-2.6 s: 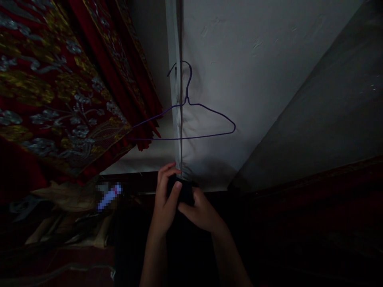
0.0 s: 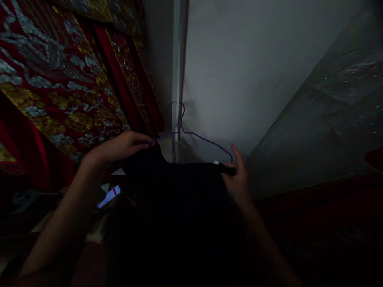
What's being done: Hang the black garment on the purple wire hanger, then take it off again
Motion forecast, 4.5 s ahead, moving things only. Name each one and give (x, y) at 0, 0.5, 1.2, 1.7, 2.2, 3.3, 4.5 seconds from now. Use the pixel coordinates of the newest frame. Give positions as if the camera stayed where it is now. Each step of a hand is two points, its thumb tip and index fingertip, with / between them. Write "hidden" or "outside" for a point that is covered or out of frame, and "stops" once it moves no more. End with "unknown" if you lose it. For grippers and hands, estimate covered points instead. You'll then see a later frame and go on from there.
black garment: (177, 211) (183, 200) (164, 196) (176, 189) (179, 207) (154, 222) (179, 203)
purple wire hanger: (184, 143) (179, 138) (176, 139) (188, 131) (150, 153) (141, 169) (173, 136)
left hand: (151, 146)/(156, 147) (144, 143)/(146, 136) (128, 145)/(132, 143) (143, 138)/(141, 133) (157, 154)/(169, 155) (126, 171)/(135, 180) (174, 189)/(176, 179)

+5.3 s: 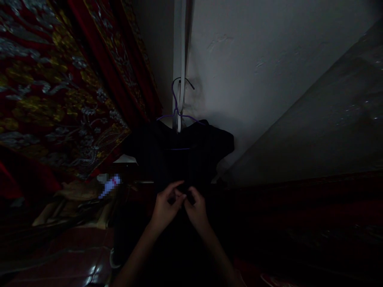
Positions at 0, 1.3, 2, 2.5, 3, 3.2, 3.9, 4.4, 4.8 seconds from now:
black garment: (180, 195) (176, 201) (178, 205) (200, 199) (185, 193) (172, 199) (169, 224) (183, 221) (174, 206)
left hand: (185, 194)/(183, 183) (184, 145)/(172, 143) (177, 156)/(166, 147) (175, 148)/(161, 135) (158, 141)/(157, 136) (142, 145)/(143, 138) (174, 187)/(173, 181) (172, 179)/(181, 188) (151, 182)/(151, 187)
right hand: (183, 195)/(184, 193) (187, 175)/(186, 170) (180, 136)/(180, 143) (286, 133)/(279, 139) unknown

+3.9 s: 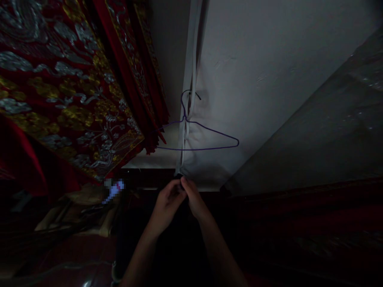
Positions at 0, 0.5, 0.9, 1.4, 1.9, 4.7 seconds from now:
black garment: (180, 227) (192, 225) (182, 210) (180, 212) (182, 207) (185, 203)
left hand: (184, 190)/(182, 184) (181, 183)/(188, 193) (159, 186)/(159, 191) (146, 169)/(147, 172) (153, 144)/(156, 141) (158, 133)/(155, 138)
right hand: (181, 178)/(174, 188) (191, 203)/(188, 192) (201, 152)/(196, 143) (203, 152)/(202, 158) (221, 152)/(227, 133) unknown

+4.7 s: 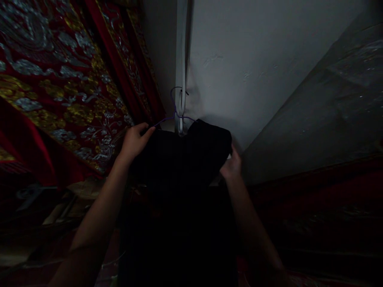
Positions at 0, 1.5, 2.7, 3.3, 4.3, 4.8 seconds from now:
black garment: (180, 191) (176, 191) (172, 194) (185, 195) stops
purple wire hanger: (181, 128) (203, 134) (184, 129) stops
left hand: (154, 128)/(151, 134) (145, 140)/(155, 143) (163, 190)/(163, 190) (183, 192)/(183, 190) (187, 183)/(187, 182) (188, 138)/(188, 139)

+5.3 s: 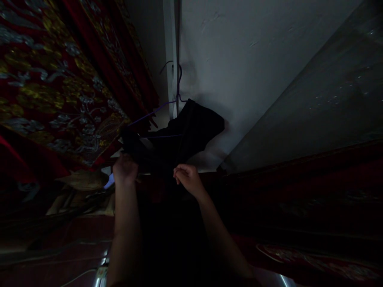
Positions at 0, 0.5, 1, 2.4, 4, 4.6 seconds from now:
black garment: (174, 183) (179, 199) (179, 214) (177, 188) (180, 175) (193, 176)
purple wire hanger: (177, 114) (177, 114) (177, 114) (189, 115) (179, 112) (195, 103)
right hand: (175, 171)/(175, 177) (175, 178)/(178, 166) (185, 176)/(188, 180) (198, 143)/(199, 149) unknown

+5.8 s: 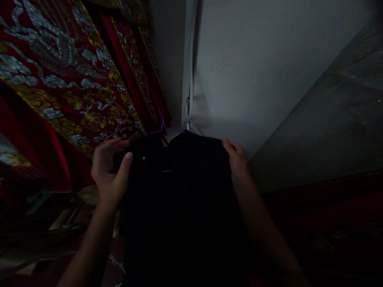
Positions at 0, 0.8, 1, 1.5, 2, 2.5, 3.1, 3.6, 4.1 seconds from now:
black garment: (183, 203) (194, 199) (196, 196) (188, 197) (189, 198) (190, 199) (191, 198) (193, 195) (190, 197)
purple wire hanger: (165, 143) (190, 136) (188, 134) stops
left hand: (133, 155)/(123, 140) (189, 183)/(188, 181) (188, 188)/(187, 191) (191, 194)/(193, 194) (190, 194)/(194, 192) (194, 196)/(194, 190) (193, 155)/(181, 146) (198, 153)/(190, 142) (189, 157)/(185, 146)
right hand: (222, 139)/(215, 144) (246, 139)/(236, 141) (240, 145)/(238, 146) (193, 199)/(192, 193) (192, 197)/(194, 201) (194, 200)/(195, 204) (188, 200)/(191, 205) (200, 170)/(197, 166) (192, 155)/(190, 157)

